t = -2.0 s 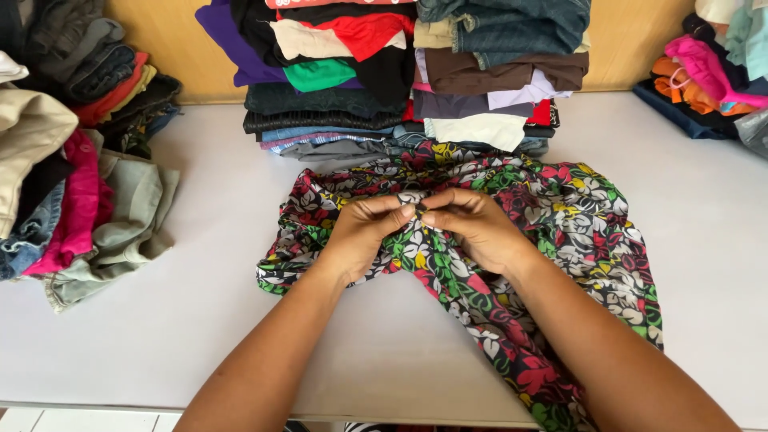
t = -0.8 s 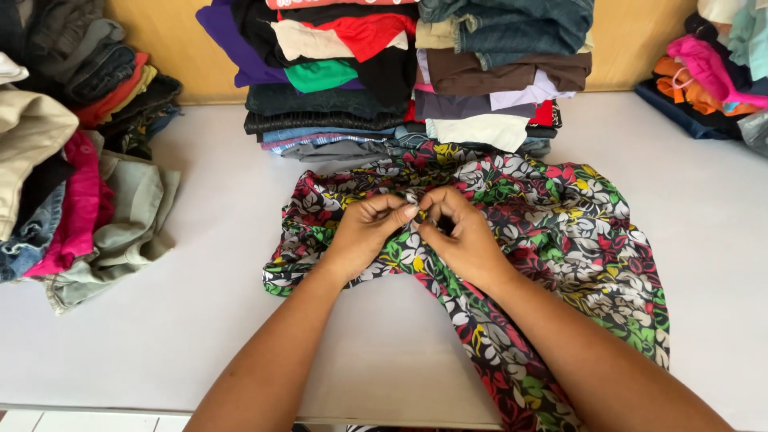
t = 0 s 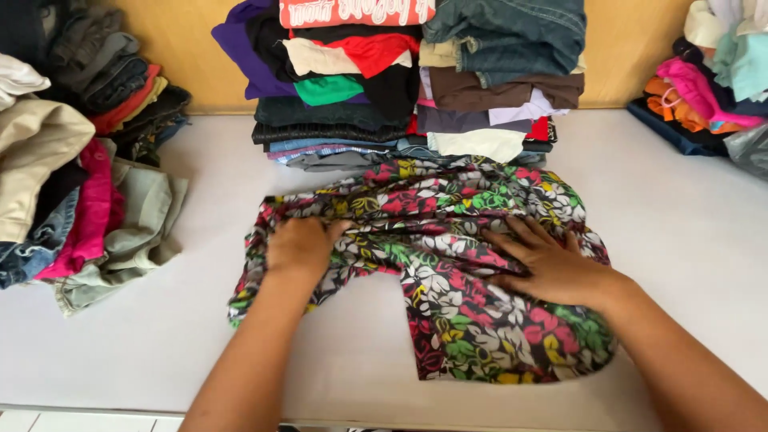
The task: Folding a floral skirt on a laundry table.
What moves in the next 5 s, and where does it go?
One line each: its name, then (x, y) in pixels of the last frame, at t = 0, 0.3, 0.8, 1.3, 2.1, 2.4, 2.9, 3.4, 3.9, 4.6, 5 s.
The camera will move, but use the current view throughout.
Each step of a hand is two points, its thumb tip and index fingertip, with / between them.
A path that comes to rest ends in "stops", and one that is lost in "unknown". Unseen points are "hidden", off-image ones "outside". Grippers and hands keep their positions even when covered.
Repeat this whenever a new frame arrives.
black multicolored floral skirt: (438, 258) (440, 254) (436, 241) (440, 246) (436, 245) (447, 248) (442, 247) stops
left hand: (347, 224)/(316, 239) (295, 264)/(301, 231) (418, 220)/(415, 222) (399, 203)/(383, 217) (405, 202)/(413, 192) (425, 202)/(439, 197) (405, 196)/(415, 196) (407, 215)/(422, 205) (430, 223)/(420, 213) (429, 214)/(425, 199) (433, 213)/(431, 206)
right hand: (484, 281)/(486, 235) (531, 239)/(520, 205) (485, 311)/(485, 311) (558, 210)/(549, 196) (452, 257)/(431, 250) (468, 236)/(458, 200) (490, 221)/(496, 214) (481, 230)/(475, 216) (482, 236)/(483, 241) (463, 239)/(457, 233) (457, 243)/(443, 236)

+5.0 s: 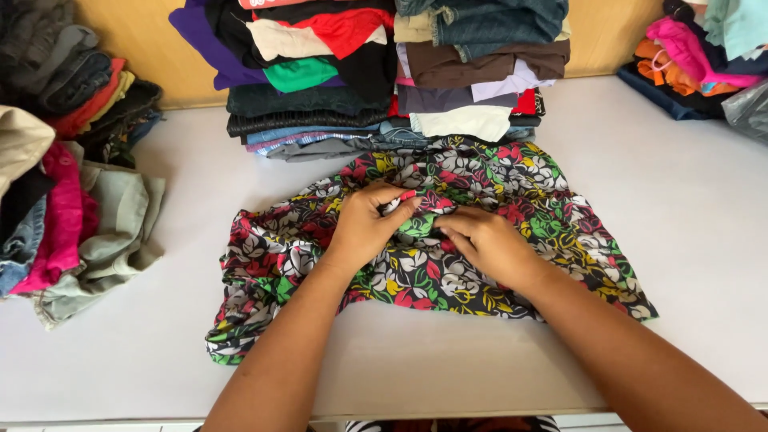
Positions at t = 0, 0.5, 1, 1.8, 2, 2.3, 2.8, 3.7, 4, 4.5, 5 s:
left hand: (419, 200)/(418, 193) (418, 210)/(415, 201) (426, 213)/(424, 202) (436, 223)/(439, 213) (435, 216)/(438, 207) (435, 213)/(439, 203) (433, 214)/(439, 201) (435, 218)/(442, 205) (435, 221)/(442, 207) (435, 216)/(440, 206) (441, 218)/(450, 197)
right hand: (446, 230)/(432, 224) (446, 238)/(446, 238) (437, 229)/(435, 232) (448, 226)/(452, 221) (451, 222)/(447, 219) (451, 221)/(447, 211) (451, 219)/(448, 209) (450, 223)/(448, 186) (448, 225)/(440, 202) (449, 217)/(447, 210) (450, 215)/(448, 210)

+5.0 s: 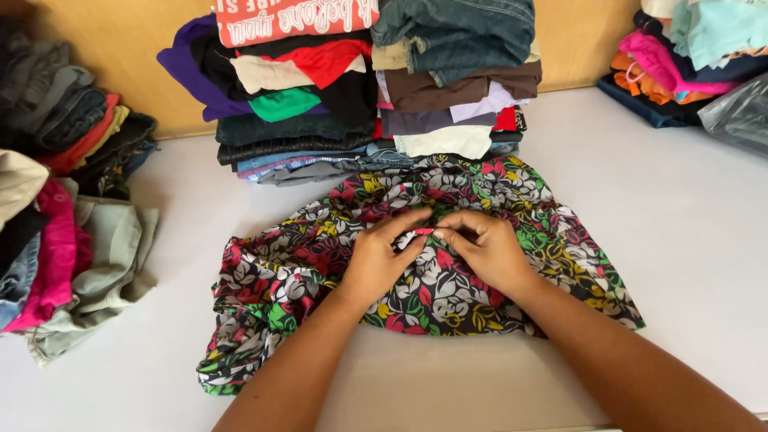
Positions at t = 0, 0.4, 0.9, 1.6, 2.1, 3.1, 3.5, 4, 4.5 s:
black multicolored floral skirt: (422, 257) (420, 251) (415, 254) (417, 250) (416, 254) (416, 251) (418, 250) (424, 247) (446, 283)
left hand: (426, 234)/(433, 212) (423, 232)/(422, 226) (418, 273)/(403, 216) (429, 272)/(403, 215) (440, 234)/(446, 222) (473, 218)/(464, 206) (485, 220)/(497, 205) (479, 230)/(476, 199) (372, 307)/(371, 268)
right hand: (435, 230)/(433, 225) (432, 236)/(430, 225) (483, 242)/(485, 191) (526, 206)/(495, 184) (501, 207)/(502, 200) (526, 192)/(525, 195) (523, 210)/(500, 199) (522, 208)/(507, 179) (573, 289)/(555, 283)

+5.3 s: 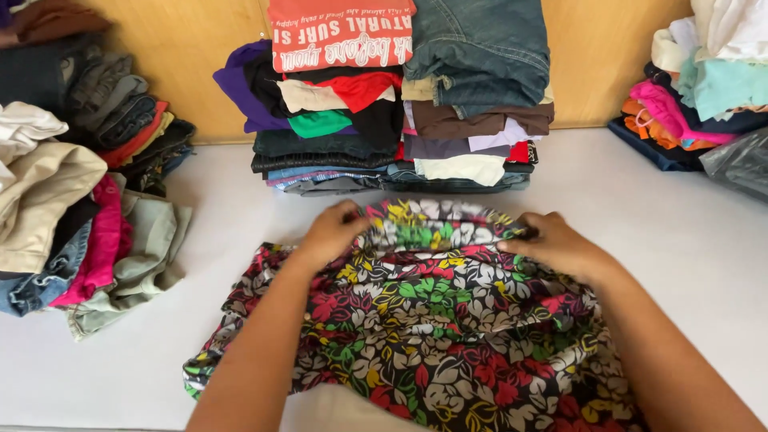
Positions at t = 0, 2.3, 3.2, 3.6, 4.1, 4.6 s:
black multicolored floral skirt: (432, 322) (423, 304) (415, 333) (405, 317) (423, 331) (424, 334)
left hand: (373, 219)/(366, 223) (384, 225)/(387, 216) (343, 304)/(338, 278) (354, 225)/(337, 239) (333, 222)/(335, 221) (300, 210)/(308, 213)

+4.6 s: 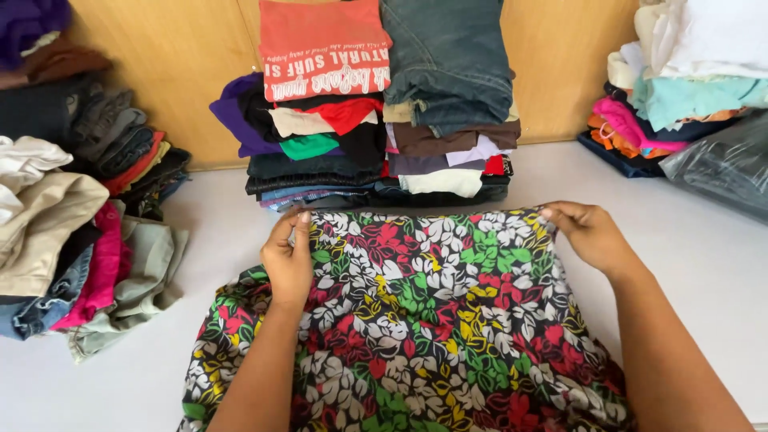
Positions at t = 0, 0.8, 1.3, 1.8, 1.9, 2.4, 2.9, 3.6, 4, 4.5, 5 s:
black multicolored floral skirt: (420, 326) (453, 309) (427, 298) (430, 304) (431, 306) (416, 331) (416, 335) (426, 317) (429, 308) (430, 312) (424, 318)
left hand: (304, 217)/(311, 221) (320, 196)/(308, 175) (357, 216)/(352, 205) (358, 217)/(351, 207) (358, 221)/(351, 209) (384, 229)/(370, 211) (391, 258)/(373, 243) (391, 260)/(380, 238) (393, 251)/(383, 229) (393, 244)/(395, 237) (392, 259)/(372, 244)
right hand: (545, 215)/(535, 213) (575, 174)/(568, 184) (528, 202)/(533, 200) (529, 199)/(531, 188) (529, 203)/(527, 196) (459, 238)/(465, 223) (401, 264)/(404, 243) (507, 233)/(512, 215) (514, 218)/(524, 206) (368, 283)/(377, 257) (376, 275)/(374, 249)

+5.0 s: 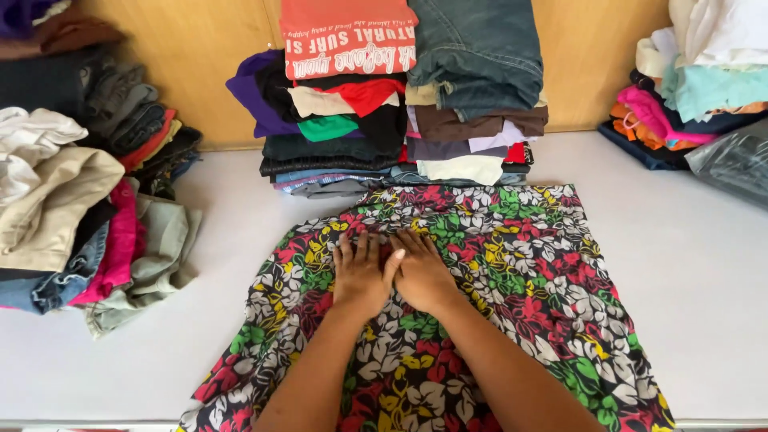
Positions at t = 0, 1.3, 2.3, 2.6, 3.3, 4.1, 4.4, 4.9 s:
black multicolored floral skirt: (438, 312) (442, 337) (447, 324) (450, 315) (453, 283) (454, 305) (468, 327) (473, 339)
left hand: (407, 250)/(384, 234) (385, 252)/(374, 232) (416, 329)/(392, 291) (415, 323)/(391, 282) (404, 284)/(413, 260) (455, 365)/(411, 317) (496, 409)/(442, 348) (389, 353)/(349, 308)
right hand: (389, 266)/(386, 238) (536, 250)/(537, 229) (540, 349)/(543, 305) (539, 310)/(539, 276) (496, 287)/(491, 256) (599, 370)/(600, 317) (622, 385)/(649, 341) (419, 370)/(416, 320)

